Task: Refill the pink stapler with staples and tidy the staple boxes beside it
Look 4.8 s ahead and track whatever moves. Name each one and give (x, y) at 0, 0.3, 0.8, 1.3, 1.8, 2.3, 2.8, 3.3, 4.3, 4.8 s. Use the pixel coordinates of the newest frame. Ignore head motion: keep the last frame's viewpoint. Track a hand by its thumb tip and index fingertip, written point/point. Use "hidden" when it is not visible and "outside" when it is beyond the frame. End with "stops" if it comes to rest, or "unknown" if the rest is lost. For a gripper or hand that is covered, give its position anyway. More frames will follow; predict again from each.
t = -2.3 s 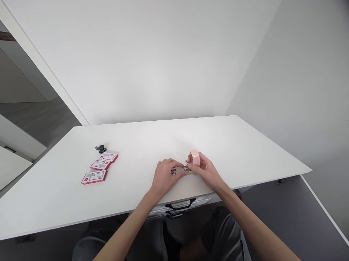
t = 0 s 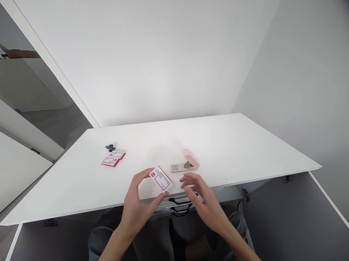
red and white staple box: (161, 178) (170, 184) (165, 182) (155, 175) (142, 168) (143, 168) (150, 164) (150, 169) (108, 174) (104, 174)
left hand: (163, 189)/(151, 172) (171, 197)/(159, 174) (167, 187)/(162, 177) (149, 180)/(147, 172) (138, 174)/(139, 168) (138, 173)/(141, 168) (136, 176)/(139, 169) (140, 177)/(142, 172) (99, 172)/(105, 168) (107, 173)/(108, 167)
right hand: (186, 187)/(183, 178) (177, 185)/(170, 183) (176, 180)/(174, 180) (160, 170)/(159, 169) (148, 166)/(142, 167) (146, 168)/(137, 172) (154, 158)/(154, 159) (157, 163)/(158, 162) (219, 155)/(216, 151) (219, 157)/(217, 156)

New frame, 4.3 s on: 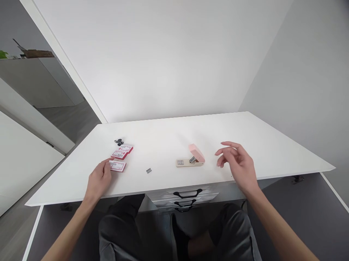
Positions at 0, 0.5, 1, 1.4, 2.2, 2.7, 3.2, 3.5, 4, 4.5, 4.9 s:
pink stapler: (193, 159) (193, 159) (193, 159) (193, 159) (193, 155) (194, 155) (196, 153) (197, 154) (197, 154) (192, 156) (184, 157)
strip of metal staples: (149, 170) (149, 170) hidden hidden (183, 154) (185, 153) hidden hidden hidden hidden hidden
left hand: (110, 163)/(114, 160) (117, 163)/(118, 159) (149, 168)/(149, 167) (157, 153)/(158, 153) (182, 155)/(185, 153) (185, 154)/(187, 151) (193, 156)/(195, 155) (194, 157)/(195, 155) (193, 158)/(194, 156) (185, 158)/(186, 158) (177, 161)/(175, 162)
right hand: (225, 150)/(221, 146) (224, 153)/(222, 153) (224, 154)/(221, 154) (224, 154)/(221, 154) (201, 159)/(198, 151) (199, 158)/(196, 154) (200, 156)/(196, 151) (200, 156)/(197, 152) (200, 156)/(197, 151) (195, 158)/(192, 152) (188, 161)/(184, 155)

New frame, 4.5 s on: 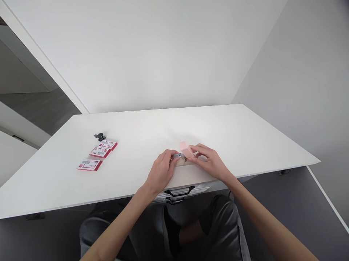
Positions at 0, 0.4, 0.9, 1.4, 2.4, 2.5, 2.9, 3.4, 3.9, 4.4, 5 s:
pink stapler: (184, 155) (176, 156) (172, 157) (171, 155) (180, 148) stops
red and white staple box: (89, 165) (89, 165) (89, 165) (89, 165) (93, 170) (116, 171) (167, 155) (171, 155) (174, 159) stops
red and white staple box: (100, 152) (100, 152) (100, 152) (100, 152) (100, 152) (100, 152) (100, 152) (100, 152) (100, 152) (97, 152) (132, 150)
left hand: (176, 158)/(178, 157) (167, 161)/(166, 161) (159, 167)/(169, 151) (159, 168)/(161, 147) (104, 176)/(82, 162) (120, 178)/(104, 160) (167, 162)/(159, 141) (170, 162)/(167, 141) (171, 162)/(165, 140) (109, 157)/(90, 147) (133, 160)/(122, 144)
right hand: (188, 158)/(184, 149) (180, 161)/(176, 153) (176, 161)/(171, 154) (174, 161)/(171, 150) (182, 151)/(187, 141) (183, 151)/(185, 143) (190, 146)/(188, 143) (187, 149)/(185, 146) stops

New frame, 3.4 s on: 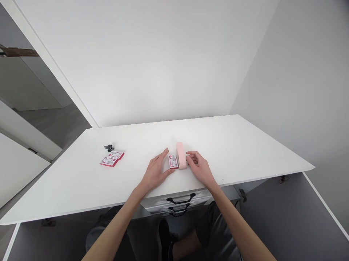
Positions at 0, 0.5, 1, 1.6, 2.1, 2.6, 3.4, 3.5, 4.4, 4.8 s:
red and white staple box: (109, 161) (109, 161) (109, 161) (140, 158) (174, 159) (175, 159) (175, 159) (175, 163) stops
red and white staple box: (116, 154) (116, 154) (116, 154) (116, 154) (116, 154) (116, 154) (116, 154) (116, 154) (145, 154) (174, 157)
left hand: (173, 169)/(169, 150) (173, 168)/(168, 149) (120, 165)/(104, 156) (140, 167)/(131, 153) (172, 166)/(169, 147) (172, 168)/(168, 148) (173, 169)/(168, 148) (171, 170)/(167, 150) (148, 159)/(137, 146) (175, 164)/(170, 143)

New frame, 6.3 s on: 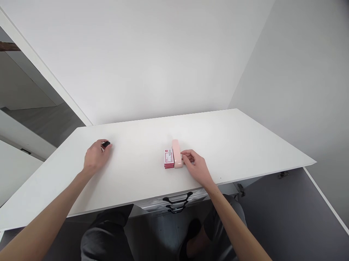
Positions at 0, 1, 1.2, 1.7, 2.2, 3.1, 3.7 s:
pink stapler: (177, 154) (177, 154) (177, 154) (177, 154) (177, 154) (191, 152) (230, 141)
red and white staple box: (169, 167) (169, 167) (169, 167) (169, 167) (169, 167) (185, 167) (225, 155)
red and white staple box: (169, 165) (169, 165) (169, 165) (169, 165) (169, 165) (187, 164) (225, 152)
red and white staple box: (169, 157) (169, 157) (169, 157) (169, 157) (169, 157) (184, 157) (224, 146)
black binder clips: (105, 145) (169, 146) (169, 147) (168, 148) (168, 148) (179, 148) (214, 139)
left hand: (111, 145)/(108, 142) (169, 135)/(172, 148) (170, 136)/(173, 148) (143, 147)/(143, 145) (121, 149)/(120, 146) (123, 151)/(122, 148) (123, 150)/(122, 147)
right hand: (184, 156)/(181, 155) (184, 154)/(180, 154) (184, 155)/(181, 154) (188, 153)/(186, 152) (134, 171)/(139, 157) (157, 154)/(167, 143) (195, 142)/(201, 134)

